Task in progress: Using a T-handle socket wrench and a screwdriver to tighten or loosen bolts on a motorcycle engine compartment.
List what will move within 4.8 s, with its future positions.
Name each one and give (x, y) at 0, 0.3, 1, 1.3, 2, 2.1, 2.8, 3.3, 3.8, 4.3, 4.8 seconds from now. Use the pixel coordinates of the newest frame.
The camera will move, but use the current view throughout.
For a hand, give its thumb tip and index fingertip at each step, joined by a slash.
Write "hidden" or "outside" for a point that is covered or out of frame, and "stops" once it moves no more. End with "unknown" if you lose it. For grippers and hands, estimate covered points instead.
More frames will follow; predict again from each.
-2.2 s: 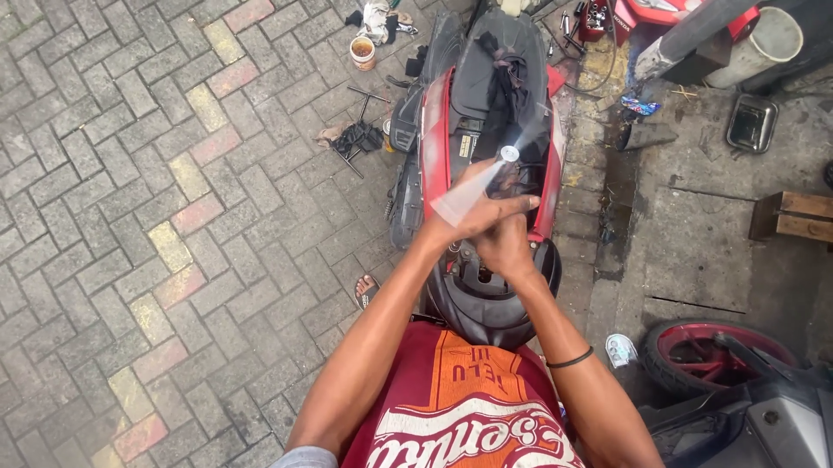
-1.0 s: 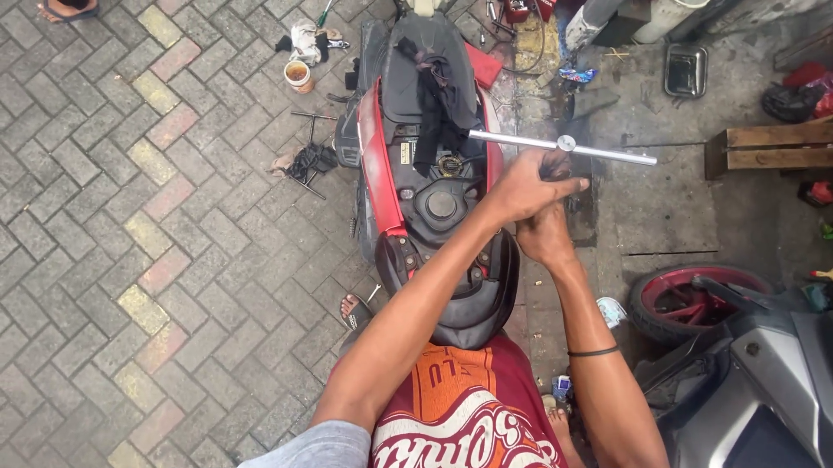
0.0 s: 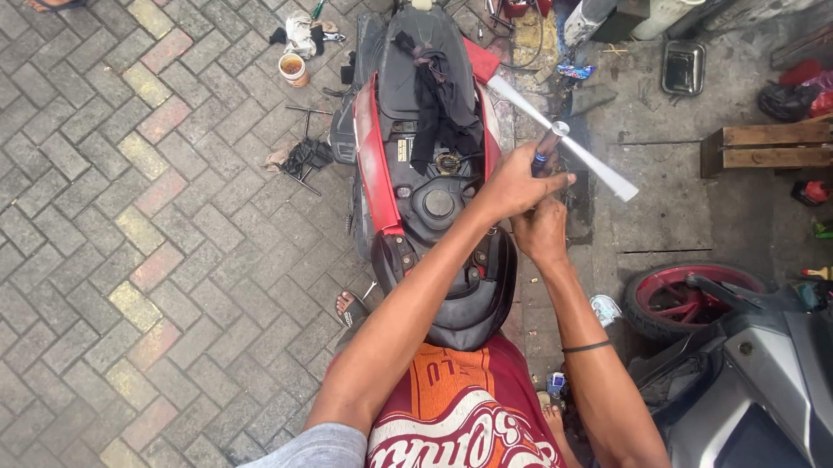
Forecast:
T-handle socket wrench with blue grip: (544, 155) (541, 152) (543, 144) (543, 152) (535, 152) (535, 148) (544, 154) (533, 162) (544, 178) (546, 179) (547, 192)
left hand: (575, 181)/(552, 171) (578, 174)/(555, 168) (575, 171)/(555, 164) (580, 178)/(556, 169) (581, 176)/(551, 171) (577, 174)/(547, 168) (579, 180)/(555, 174) (570, 186)/(545, 176) (571, 195)/(564, 173) (512, 116)/(548, 150) (549, 123)/(563, 153)
right hand: (508, 207)/(510, 214) (505, 204)/(507, 209) (506, 205)/(525, 191) (505, 205)/(513, 219) (505, 202)/(507, 205) (502, 202)/(512, 199) (512, 200)/(512, 213) (574, 197)/(596, 151) (536, 156)/(602, 172) (546, 164)/(586, 173) (551, 163)/(595, 204)

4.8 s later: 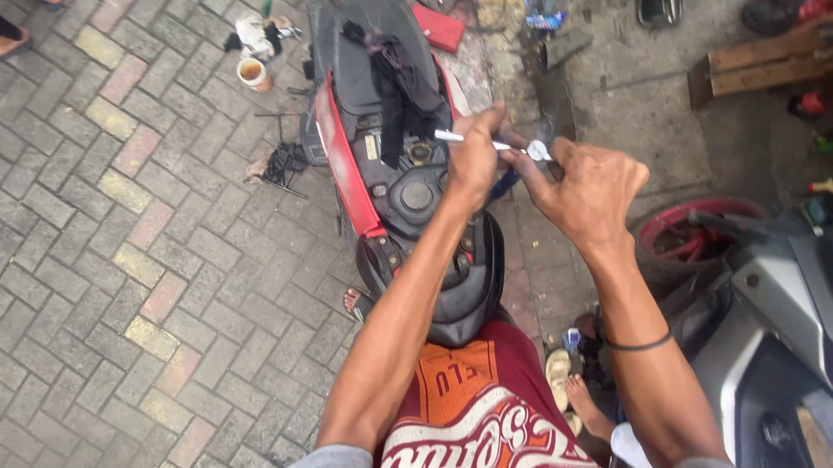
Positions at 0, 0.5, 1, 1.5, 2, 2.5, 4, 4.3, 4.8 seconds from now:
T-handle socket wrench with blue grip: (510, 179) (508, 176) (507, 174) (497, 163) (383, 217) (386, 240) (361, 257) (365, 235) (372, 241)
left hand: (501, 105)/(521, 133) (503, 105)/(519, 132) (519, 110)/(523, 132) (501, 218)/(499, 204) (406, 252)/(401, 251) (397, 271)/(400, 252) (261, 216)/(335, 255) (280, 182)/(344, 218) (302, 168)/(347, 224)
right hand: (507, 151)/(560, 185) (504, 149)/(555, 185) (504, 150)/(551, 188) (509, 142)/(530, 145) (365, 219)/(385, 205) (362, 268)/(378, 254) (380, 214)/(431, 230) (386, 210)/(432, 209) (399, 222)/(442, 234)

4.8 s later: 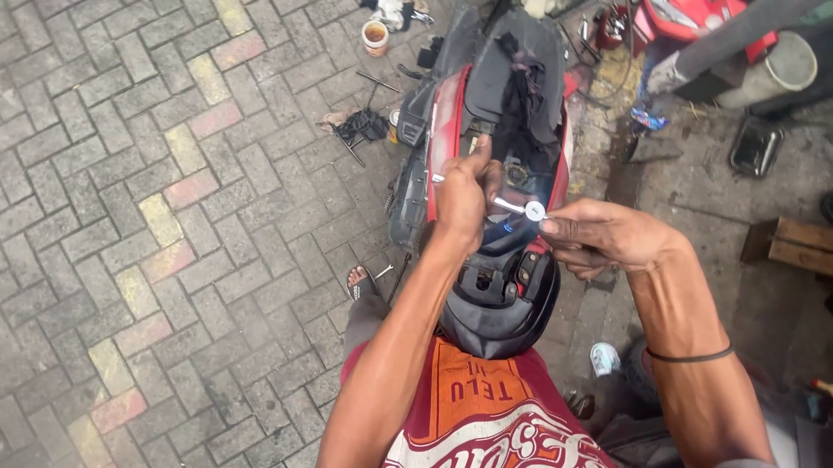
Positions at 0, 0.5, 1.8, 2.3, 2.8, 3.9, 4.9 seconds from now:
T-handle socket wrench with blue grip: (510, 225) (492, 236) (487, 212) (483, 206) (496, 185) (484, 192) (586, 249)
left hand: (490, 131)/(503, 199) (473, 258)/(474, 199) (469, 247)/(466, 243) (517, 248)/(455, 158) (389, 168)/(466, 181) (410, 90)/(435, 117) (567, 281)/(546, 280)
right hand: (539, 221)/(576, 250) (491, 252)/(535, 242) (486, 217)/(492, 210) (478, 199)/(490, 182) (511, 174)/(539, 158) (505, 172)/(549, 211) (616, 246)/(634, 243)

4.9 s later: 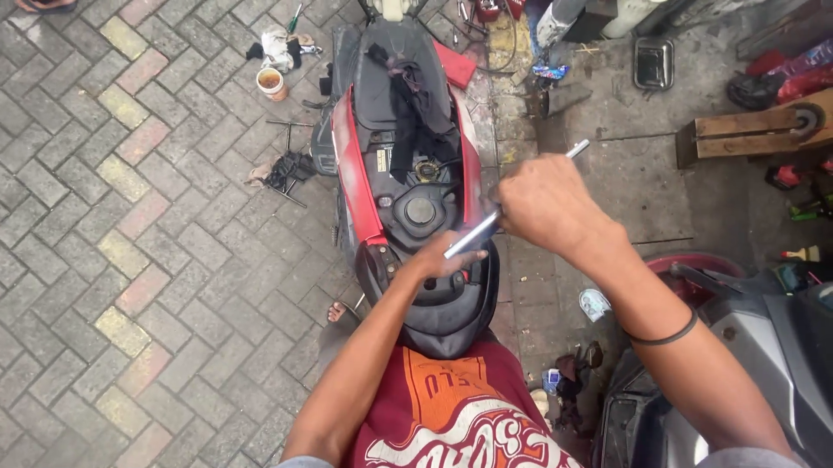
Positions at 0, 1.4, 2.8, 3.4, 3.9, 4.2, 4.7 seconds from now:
T-handle socket wrench with blue grip: (492, 224) (510, 217) (513, 216) (515, 207) (512, 213) (521, 215) (487, 202)
left hand: (491, 257)/(476, 262) (568, 115)/(561, 170) (520, 199)/(497, 209) (509, 187)/(492, 202) (503, 180)/(487, 195) (507, 181)/(490, 193) (455, 314)/(436, 308)
right hand: (506, 215)/(520, 206) (495, 235)/(484, 276) (516, 217)/(538, 199) (514, 213)/(560, 224) (516, 211)/(558, 225) (514, 214)/(558, 235) (530, 175)/(557, 185)

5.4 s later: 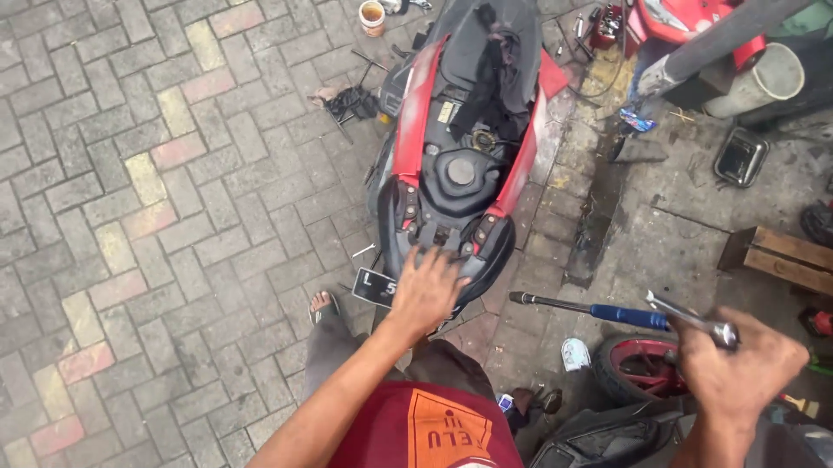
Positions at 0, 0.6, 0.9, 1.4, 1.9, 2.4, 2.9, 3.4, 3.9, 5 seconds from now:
T-handle socket wrench with blue grip: (625, 316) (367, 369) (190, 297) (218, 129) outside (339, 13) (359, 50) (348, 79) (364, 74) (364, 78)
left hand: (475, 278)/(469, 261) (254, 355)/(291, 352) (107, 303)/(143, 313) (170, 129)/(190, 128) outside outside/(329, 7) (354, 38)/(354, 43) (351, 75)/(348, 72) (374, 69)/(371, 69) (342, 125)/(346, 131)
right hand: (691, 305)/(720, 310) (419, 365)/(430, 362) (195, 278)/(207, 285) (202, 127)/(271, 129) outside/(318, 3) (404, 11)/(425, 17) (519, 46)/(522, 40) unknown

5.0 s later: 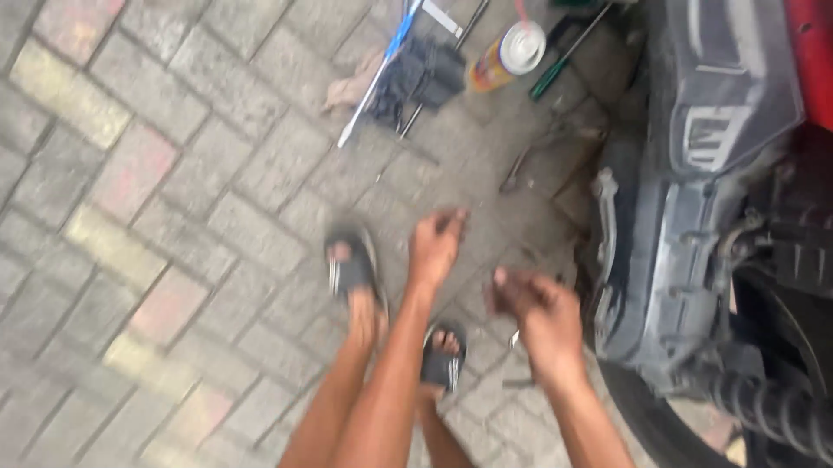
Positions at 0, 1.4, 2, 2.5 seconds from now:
dark metal T-handle wrench: (449, 55) (457, 257) hidden hidden
left hand: (459, 225)/(466, 226) (488, 289)/(470, 295) outside unknown
right hand: (496, 290)/(491, 291) outside/(633, 453) outside outside

